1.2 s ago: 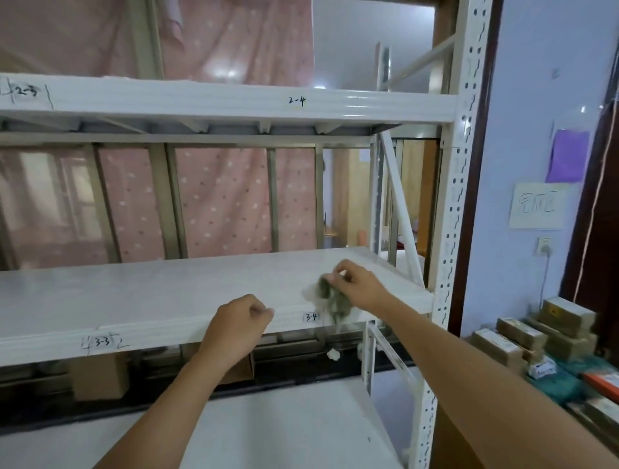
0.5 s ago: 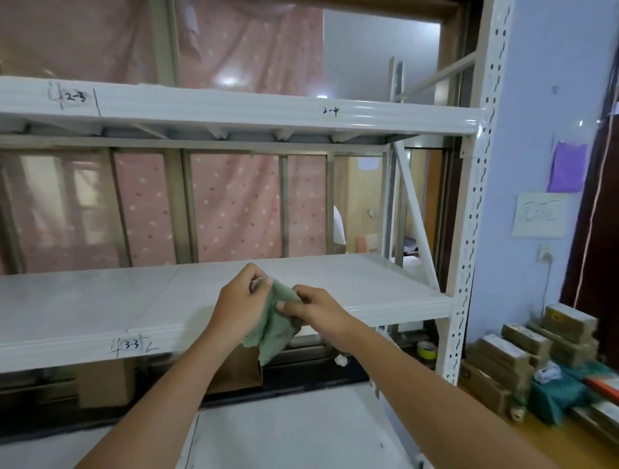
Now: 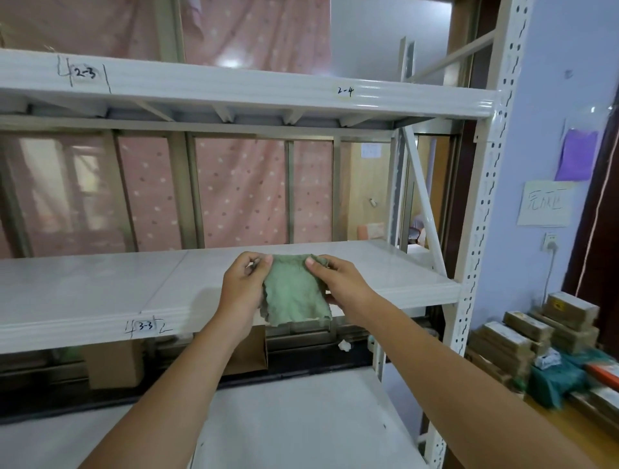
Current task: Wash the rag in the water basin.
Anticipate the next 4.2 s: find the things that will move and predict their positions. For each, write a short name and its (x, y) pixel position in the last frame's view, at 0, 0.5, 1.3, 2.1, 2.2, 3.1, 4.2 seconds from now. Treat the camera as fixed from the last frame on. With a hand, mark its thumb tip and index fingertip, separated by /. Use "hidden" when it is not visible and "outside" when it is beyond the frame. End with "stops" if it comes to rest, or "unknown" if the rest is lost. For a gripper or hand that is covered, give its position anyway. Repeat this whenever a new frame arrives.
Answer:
green rag: (293, 289) (293, 287) (426, 294) outside outside outside outside
left hand: (271, 256)/(273, 263) (275, 277)/(272, 265) (405, 279)/(400, 267) outside outside outside outside
right hand: (306, 259)/(302, 269) (310, 271)/(309, 273) (450, 280)/(445, 280) outside outside outside outside

